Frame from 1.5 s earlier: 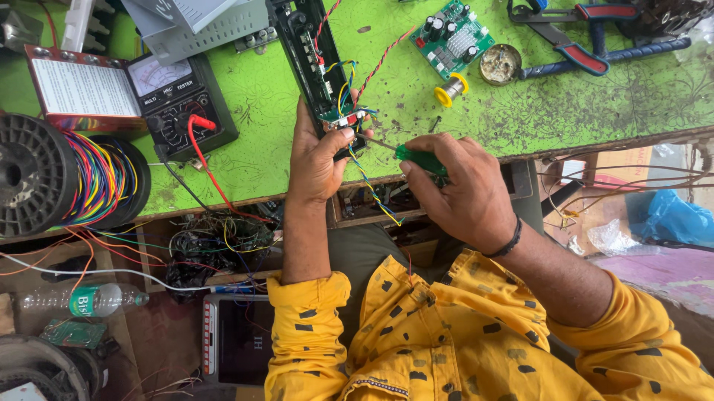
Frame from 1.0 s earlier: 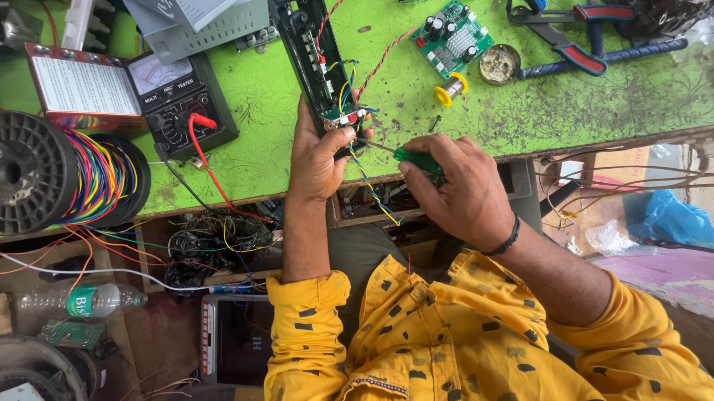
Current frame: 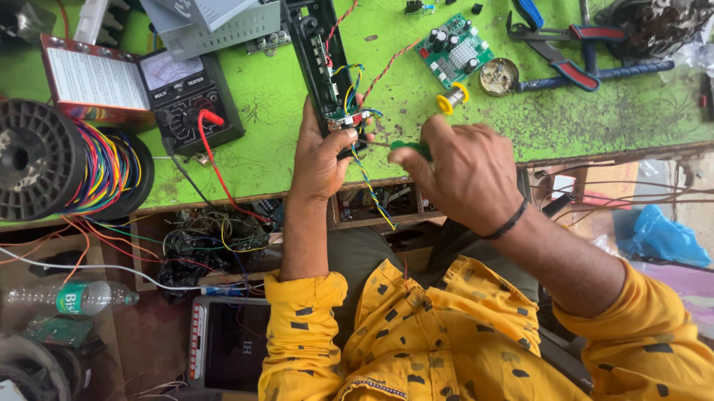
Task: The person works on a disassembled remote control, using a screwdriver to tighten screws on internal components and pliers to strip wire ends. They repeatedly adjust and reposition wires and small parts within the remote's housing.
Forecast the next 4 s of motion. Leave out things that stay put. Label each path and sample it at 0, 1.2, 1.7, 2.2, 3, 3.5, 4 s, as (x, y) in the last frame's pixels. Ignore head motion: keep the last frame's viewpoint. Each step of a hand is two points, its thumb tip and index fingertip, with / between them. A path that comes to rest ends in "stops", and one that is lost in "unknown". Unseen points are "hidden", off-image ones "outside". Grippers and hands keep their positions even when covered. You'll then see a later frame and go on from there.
green-handled screwdriver: (404, 147) (395, 149) (389, 140) (401, 133) (393, 139) (402, 139) (407, 143)
left hand: (353, 135)/(334, 83) (361, 112)/(349, 72) (306, 80)/(331, 47) (297, 64)/(326, 25) (308, 72)/(327, 28) (309, 70)/(327, 26) (319, 77)/(325, 25)
right hand: (389, 150)/(426, 144) (401, 156)/(415, 140) (399, 144)/(424, 120) (414, 130)/(440, 117) (409, 146)/(426, 122) (415, 130)/(442, 135) (405, 140)/(430, 148)

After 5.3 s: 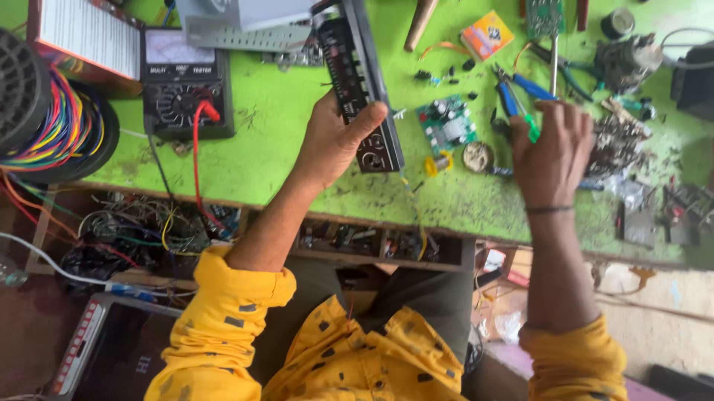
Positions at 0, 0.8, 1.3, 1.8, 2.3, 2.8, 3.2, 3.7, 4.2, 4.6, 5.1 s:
black audio player faceplate with circuit boards and wires: (357, 84) (422, 20) (414, 40) (415, 18) outside (413, 12) (420, 20) (422, 21) (421, 19) stops
green-handled screwdriver: (531, 127) (529, 112) stops
small black knob: (452, 70) (452, 70) (452, 70) (442, 75) (431, 81) (431, 71) (416, 75) stops
left hand: (387, 104)/(385, 106) (432, 25)/(409, 16) (427, 45)/(417, 25) (436, 26)/outside outside (425, 7)/outside (434, 18)/(414, 4) (441, 19)/(416, 4) (445, 19)/(413, 2) (445, 14)/(414, 1) (431, 8)/(410, 6)
right hand: (519, 118)/(539, 107) (408, 107)/(405, 54) (466, 63)/(471, 58) (453, 73)/(459, 66) (435, 87)/(435, 75) (439, 77)/(438, 67) (422, 84)/(422, 72) (422, 88)/(419, 78) (430, 89)/(423, 78) (427, 84)/(425, 77) (421, 81)/(421, 69)

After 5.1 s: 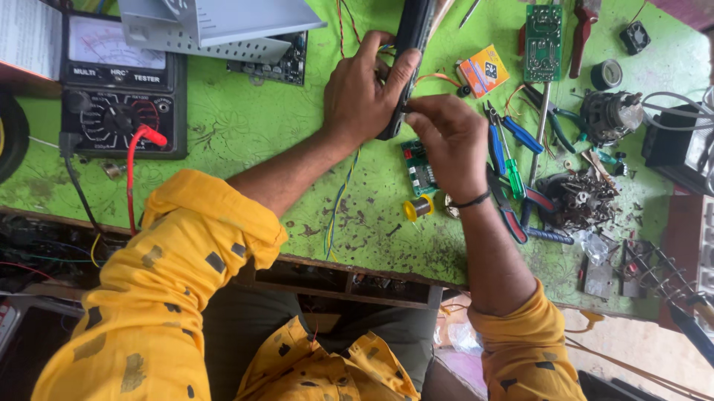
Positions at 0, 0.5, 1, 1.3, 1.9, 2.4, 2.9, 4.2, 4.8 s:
black audio player faceplate with circuit boards and wires: (409, 50) (415, 55) (411, 43) (458, 44) (375, 58) (355, 125) (346, 166) (344, 185) (341, 184)
green-handled screwdriver: (511, 168) (511, 168) (511, 168) (511, 168) (511, 168) (506, 167) (575, 234) (425, 219) (393, 237)
left hand: (425, 47)/(402, 35) (423, 55)/(402, 39) (443, 45)/(418, 31) outside/(344, 3) (399, 76)/(453, 50) (379, 126)/(359, 107) (333, 222)/(361, 157) (356, 234)/(379, 185) (354, 233)/(377, 186)
right hand: (405, 119)/(406, 106) (406, 123)/(408, 114) (410, 126)/(436, 79) (446, 111)/(457, 62) (407, 125)/(393, 108) (506, 163)/(519, 171) (583, 232)/(590, 221) (411, 212)/(448, 191) (391, 240)/(396, 220)

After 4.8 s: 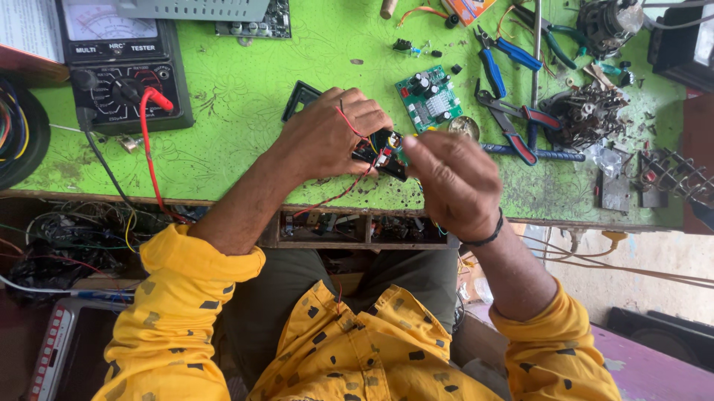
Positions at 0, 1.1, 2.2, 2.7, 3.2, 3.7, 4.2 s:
black audio player faceplate with circuit boards and wires: (348, 131) (387, 82) (352, 200) (366, 192) (317, 149) (322, 153) (322, 153)
green-handled screwdriver: (406, 150) (577, 170) (406, 222) (418, 213) (517, 173) (435, 155) (435, 155)
small black knob: hidden hidden (363, 192) (386, 184) hidden hidden hidden
left hand: (368, 178)/(384, 127) (354, 142)/(346, 70) (307, 213)/(370, 163) (328, 203)/(377, 154) (348, 179)/(356, 133) (349, 185)/(364, 142) (351, 185)/(365, 141)
right hand: (404, 162)/(406, 133) (570, 163)/(579, 142) (368, 210)/(387, 195) (389, 192)/(401, 186) (513, 182)/(564, 170) (425, 158)/(461, 131) (425, 159)/(462, 132)

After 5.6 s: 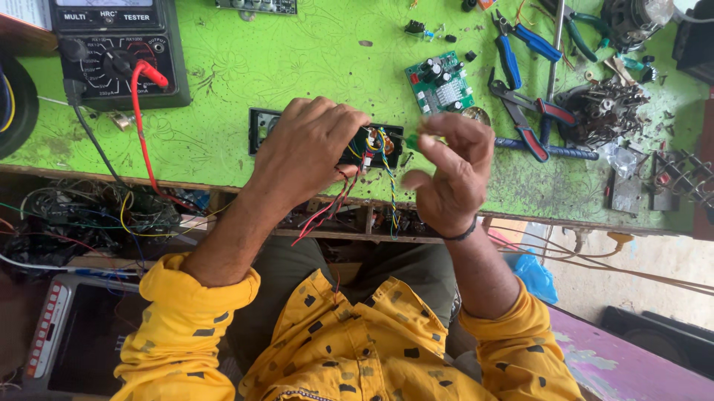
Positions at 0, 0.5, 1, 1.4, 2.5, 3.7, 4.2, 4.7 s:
black audio player faceplate with circuit boards and wires: (326, 138) (326, 138) (326, 139) (326, 139) (326, 140) (326, 138) (325, 139) (321, 105)
green-handled screwdriver: (417, 143) (429, 168) (427, 170) (418, 174) (406, 181) (425, 187) (405, 201) (453, 165)
left hand: (355, 172)/(365, 117) (358, 176)/(360, 124) (356, 176)/(358, 123) (358, 175)/(360, 123) (357, 174)/(359, 122) (350, 176)/(361, 119) (353, 177)/(359, 120) (256, 94)/(350, 69)
right hand: (410, 167)/(425, 138) (436, 174)/(457, 152) (433, 174)/(452, 151) (408, 190)/(431, 167) (420, 192)/(424, 179) (434, 196)/(442, 188) (412, 224)/(409, 220) (490, 134)/(487, 119)

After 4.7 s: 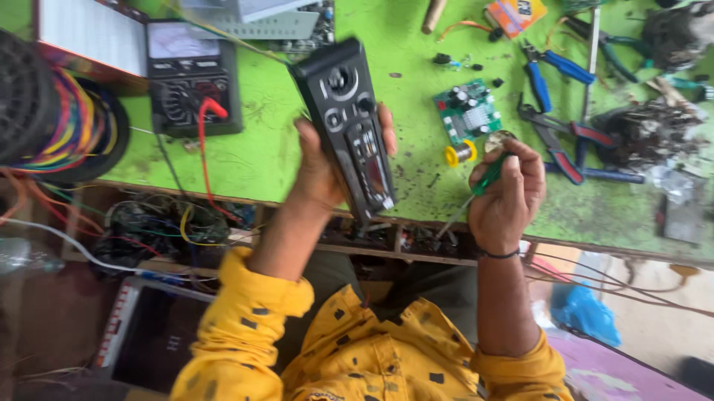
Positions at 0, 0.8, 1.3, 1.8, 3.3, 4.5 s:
black audio player faceplate with circuit boards and wires: (351, 131) (367, 193) (380, 195) (383, 197) (390, 200) (388, 191)
green-handled screwdriver: (482, 187) (419, 206) (427, 202) (442, 192) (446, 187) (472, 187)
small black knob: (364, 106) (387, 180) (402, 186) (403, 194) (414, 185) (410, 166)
left hand: (295, 123)/(380, 99) (333, 193)/(383, 159) (360, 203)/(391, 152) (356, 199)/(403, 151) (362, 185)/(404, 148) (353, 159)/(407, 142)
right hand: (519, 157)/(517, 143) (391, 186)/(403, 176) (401, 192)/(415, 183) (401, 211)/(419, 189) (421, 198)/(422, 180) (437, 174)/(442, 157)

